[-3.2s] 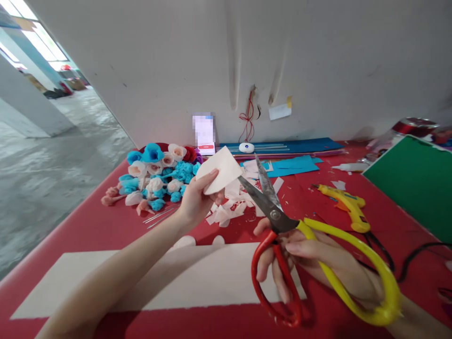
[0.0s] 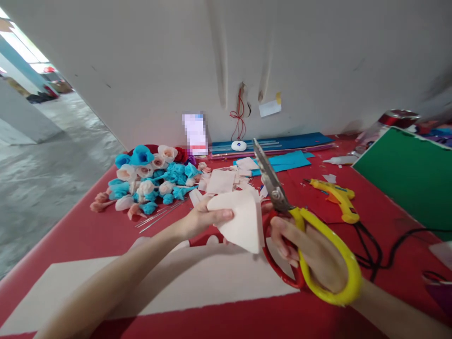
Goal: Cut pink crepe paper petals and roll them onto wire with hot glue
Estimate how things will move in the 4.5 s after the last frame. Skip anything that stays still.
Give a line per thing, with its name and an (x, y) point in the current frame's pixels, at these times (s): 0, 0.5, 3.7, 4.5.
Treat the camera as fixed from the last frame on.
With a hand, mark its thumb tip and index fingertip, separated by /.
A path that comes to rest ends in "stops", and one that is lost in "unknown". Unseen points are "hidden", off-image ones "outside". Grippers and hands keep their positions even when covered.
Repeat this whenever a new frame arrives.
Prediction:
scissors with red and yellow handles: (285, 208) (286, 210) (257, 206) (257, 206)
stack of large pink paper petals: (239, 217) (242, 224) (276, 249) (256, 217)
left hand: (232, 212)/(237, 219) (234, 220)/(234, 230) unknown
right hand: (266, 214)/(285, 250) (267, 216)/(266, 224) (269, 247)/(270, 249) (263, 206)/(262, 209)

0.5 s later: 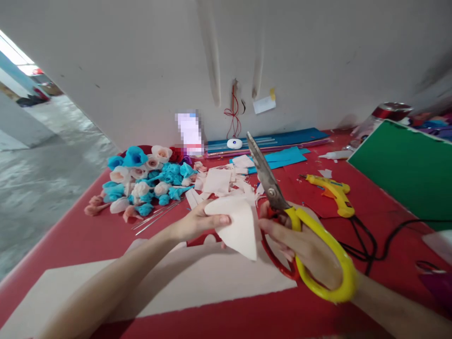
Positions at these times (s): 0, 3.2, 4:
scissors with red and yellow handles: (281, 206) (253, 203) (253, 203)
stack of large pink paper petals: (237, 222) (271, 246) (251, 215)
right hand: (261, 213)/(260, 221) (264, 244)/(265, 246) (257, 204)/(257, 206)

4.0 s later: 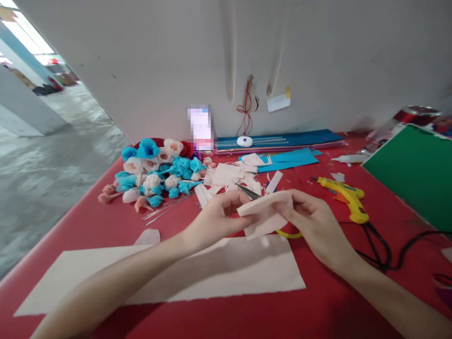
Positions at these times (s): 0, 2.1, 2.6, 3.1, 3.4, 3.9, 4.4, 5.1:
stack of large pink paper petals: (266, 214) (134, 259) (139, 260) (141, 258) (140, 258) (142, 244) (150, 239) (150, 239)
long pink crepe paper strip: (177, 277) hidden (188, 278) (190, 279) (191, 278) (180, 272) (174, 269) (174, 269)
right hand: (273, 203)/(271, 205) (137, 248)/(144, 245) (143, 250)/(150, 246) (144, 249)/(150, 245) (140, 242)/(146, 237) (145, 245)/(149, 241) (145, 236)/(149, 234) (192, 223)/(182, 228)

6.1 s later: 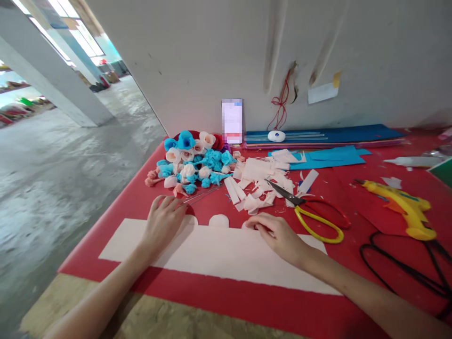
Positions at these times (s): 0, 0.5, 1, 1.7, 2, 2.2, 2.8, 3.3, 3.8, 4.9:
thin wire stem: hidden hidden hidden hidden hidden (195, 199) (221, 174) (275, 194) hidden (269, 217)
left hand: (182, 208)/(187, 206) (183, 206)/(184, 210) (187, 210)/(187, 211) (179, 214)/(182, 219) (180, 214)/(181, 219) (182, 215)/(183, 218) (185, 214)/(188, 198) (229, 268)/(246, 265) (227, 260)/(232, 240) (243, 224)/(247, 227)
right hand: (259, 226)/(246, 227) (259, 227)/(246, 227) (260, 227)/(246, 227) (238, 213)/(232, 215) (207, 215)/(205, 206) (203, 220)/(203, 210) (235, 174)/(233, 173) (281, 201)/(271, 211) (259, 234)/(251, 233) (277, 224)/(271, 238)

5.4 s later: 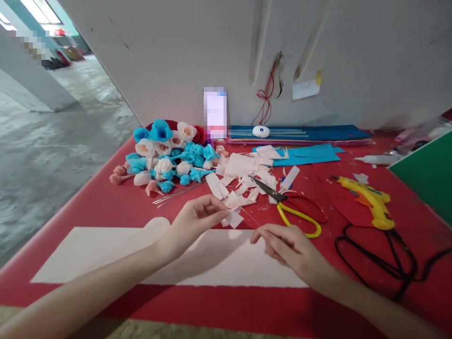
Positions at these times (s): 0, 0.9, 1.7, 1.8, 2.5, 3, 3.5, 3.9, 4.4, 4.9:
thin wire stem: (252, 220) (267, 241) (253, 244) (249, 242) (250, 238) (276, 242) (282, 240) (283, 244) stops
stack of small pink paper petals: (232, 218) (253, 235) (227, 218) (227, 219) (224, 225) hidden hidden hidden hidden hidden
small pink paper petal: hidden hidden (251, 237) (251, 239) (251, 235) (265, 244) (273, 242) (273, 237) (273, 242) (274, 243)
left hand: (229, 210)/(225, 217) (259, 233)/(255, 229) (210, 223)/(230, 225) (209, 223)/(231, 224) (210, 216)/(225, 220) (263, 250)/(272, 250) (272, 237)/(284, 248) (265, 229)/(280, 241) (270, 234)/(283, 245) (272, 234)/(281, 252)
right hand: (262, 231)/(253, 244) (261, 243)/(260, 257) (258, 247)/(256, 259) (256, 247)/(252, 256) (257, 243)/(251, 251) (275, 245)/(280, 271) (285, 245)/(290, 272) (285, 247)/(282, 263) (284, 251)/(289, 269) (281, 248)/(289, 273)

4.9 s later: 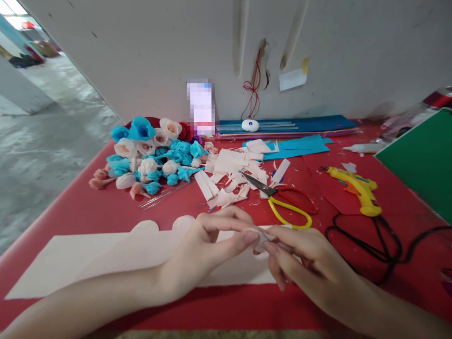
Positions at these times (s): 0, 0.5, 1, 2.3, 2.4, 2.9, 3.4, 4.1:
thin wire stem: (271, 240) (266, 242) (263, 240) (275, 255) (276, 255) (273, 248) (268, 248) (266, 249)
small pink paper petal: (261, 240) (257, 244) (255, 242) (252, 238) (251, 237) (244, 229) (242, 231) (241, 232)
yellow hot glue gun: (358, 186) (358, 186) (358, 186) (366, 176) (366, 176) (333, 203) (328, 206) (336, 207)
left hand: (258, 231)/(267, 249) (260, 237)/(263, 245) (257, 229)/(252, 240) (253, 222)/(246, 234) (251, 220)/(245, 231) (245, 211)/(237, 222) (244, 214)/(238, 226) (244, 213)/(239, 225)
right hand: (268, 245)/(277, 270) (265, 247)/(267, 273) (260, 245)/(261, 267) unknown

